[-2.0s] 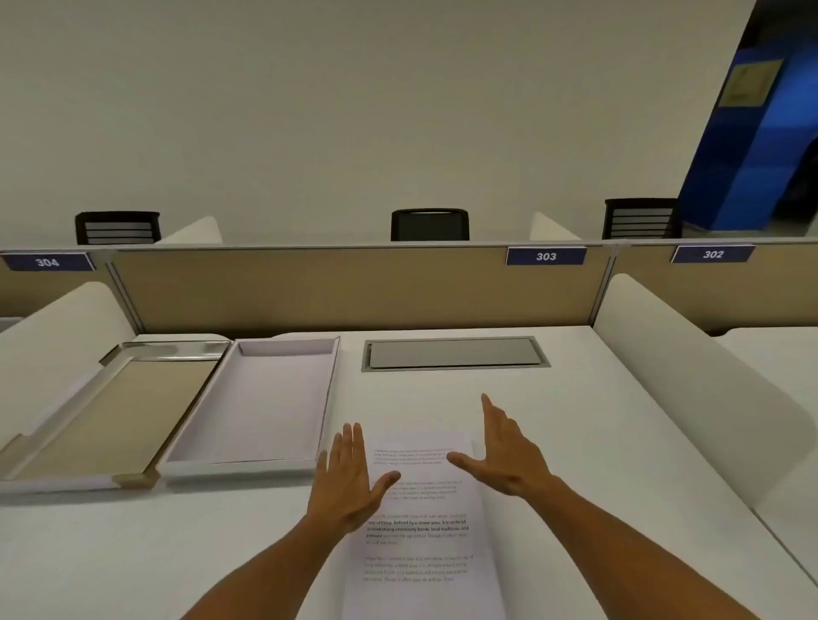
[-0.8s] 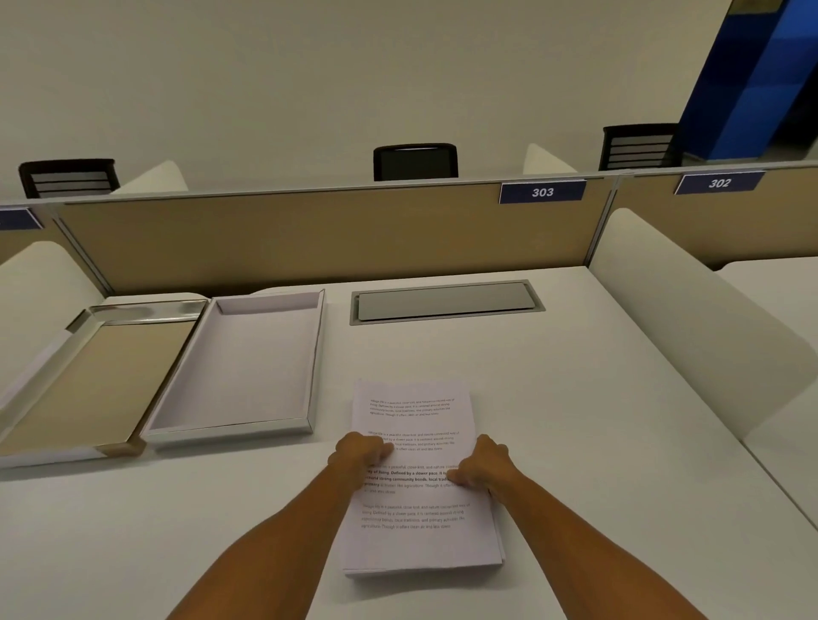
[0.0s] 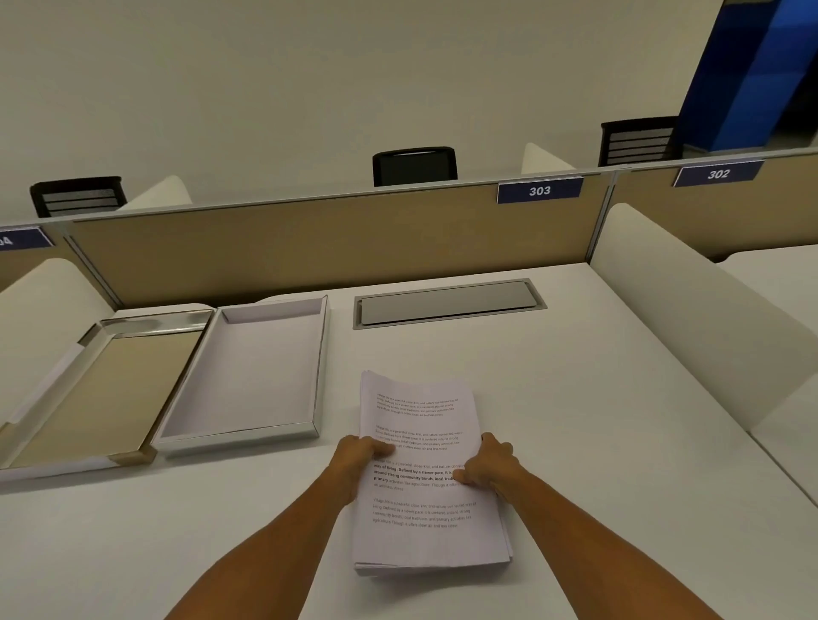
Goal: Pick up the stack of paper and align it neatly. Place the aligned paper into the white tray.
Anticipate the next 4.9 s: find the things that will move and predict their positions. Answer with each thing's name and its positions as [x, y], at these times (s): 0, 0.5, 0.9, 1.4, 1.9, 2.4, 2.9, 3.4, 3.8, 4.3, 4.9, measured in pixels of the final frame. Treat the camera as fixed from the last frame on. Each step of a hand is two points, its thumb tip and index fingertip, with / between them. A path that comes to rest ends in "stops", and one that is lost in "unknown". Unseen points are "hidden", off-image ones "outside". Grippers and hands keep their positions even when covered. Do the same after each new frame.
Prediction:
stack of printed paper: [426, 467] [423, 460] [422, 432] [395, 432] [399, 428] [387, 428] [379, 434] [368, 431] [324, 412] [215, 366] [199, 323]
left hand: [394, 457]/[388, 448] [402, 439]/[394, 420] [394, 427]/[384, 393] [369, 432]/[349, 393] [367, 436]/[348, 401] [362, 443]/[339, 421] [353, 451]/[337, 417] [342, 460]/[335, 426] [311, 413]/[308, 400] [221, 370]/[224, 374] [219, 348]/[220, 352]
right hand: [451, 469]/[483, 440] [446, 460]/[476, 441] [459, 417]/[477, 395] [457, 425]/[466, 387] [464, 433]/[469, 393] [460, 426]/[459, 396] [460, 434]/[453, 407] [462, 444]/[454, 418] [424, 401]/[419, 390] [322, 354]/[320, 359] [298, 335]/[303, 341]

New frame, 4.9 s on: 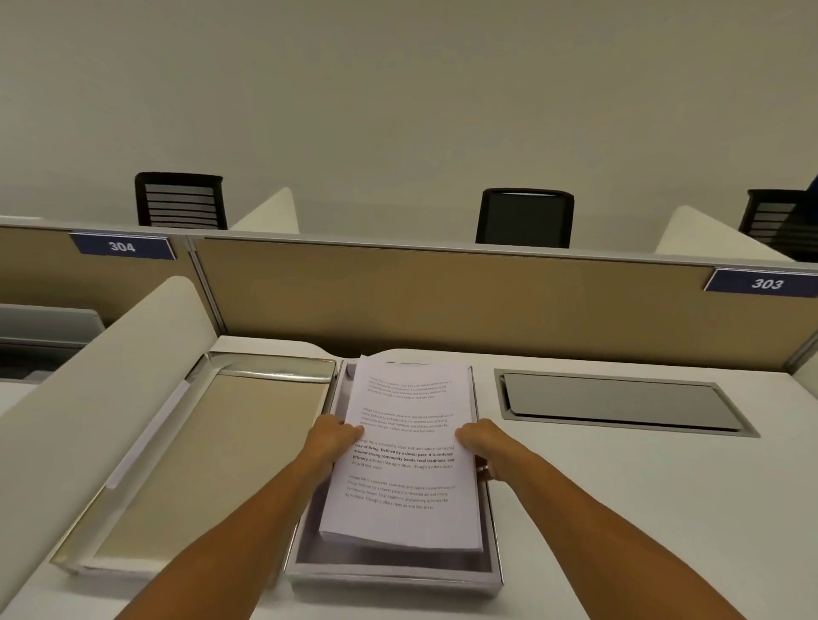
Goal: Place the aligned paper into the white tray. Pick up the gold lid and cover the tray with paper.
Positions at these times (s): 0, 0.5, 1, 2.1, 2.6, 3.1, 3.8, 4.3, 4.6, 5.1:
stack of printed paper: [408, 447] [400, 456] [402, 456] [401, 464] stops
gold box lid: [211, 460] [211, 460] [211, 460] [211, 460] [211, 460] [211, 460] [211, 460] [221, 460] [217, 458] [257, 417]
left hand: [361, 432]/[359, 435] [353, 441]/[351, 443] [366, 431]/[355, 445] [392, 506]/[356, 439] [374, 549]/[372, 453] [372, 543]/[364, 454] [304, 476]/[278, 444] [189, 567]/[154, 577] [170, 544]/[129, 542] [247, 513]/[184, 486]
right hand: [462, 434]/[460, 437] [448, 437]/[447, 443] [446, 450]/[448, 448] [403, 452]/[415, 414] [390, 395]/[402, 374] [377, 402]/[396, 374] [384, 390]/[394, 363] [370, 428]/[378, 397] [374, 438]/[380, 404] [343, 438]/[350, 413]

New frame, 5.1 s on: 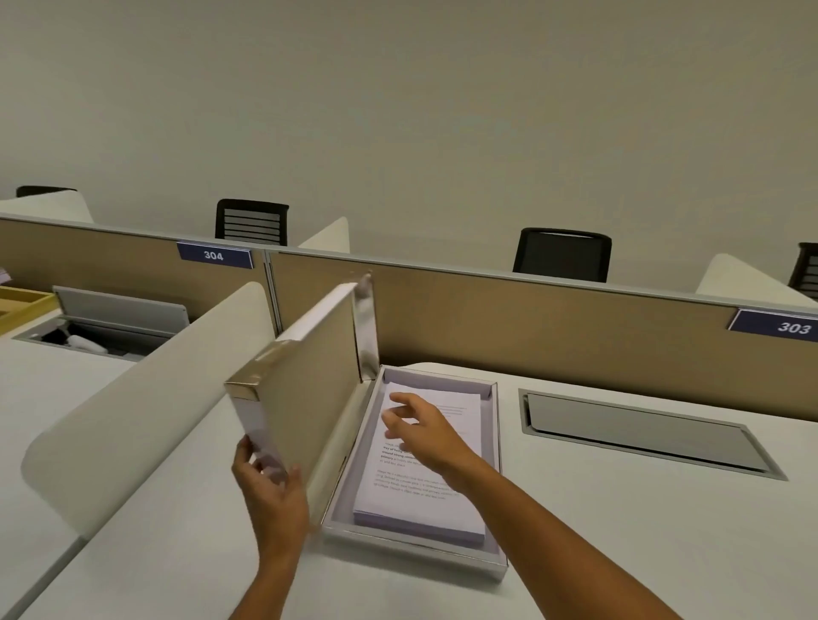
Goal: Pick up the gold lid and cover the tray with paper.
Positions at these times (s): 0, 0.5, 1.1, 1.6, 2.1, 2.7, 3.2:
gold box lid: [311, 396] [382, 425] [405, 438] [426, 450] stops
left hand: [301, 464]/[259, 432] [388, 506]/[363, 466] [334, 463]/[330, 478] [354, 471]/[345, 454] [391, 441]/[366, 409] [409, 437]/[393, 410] [409, 441]/[395, 411]
right hand: [384, 409]/[389, 394] [411, 387]/[417, 395] [461, 429]/[478, 433] [497, 481]/[503, 485] [464, 456]/[492, 432] [444, 444]/[467, 413] [444, 447]/[466, 417]

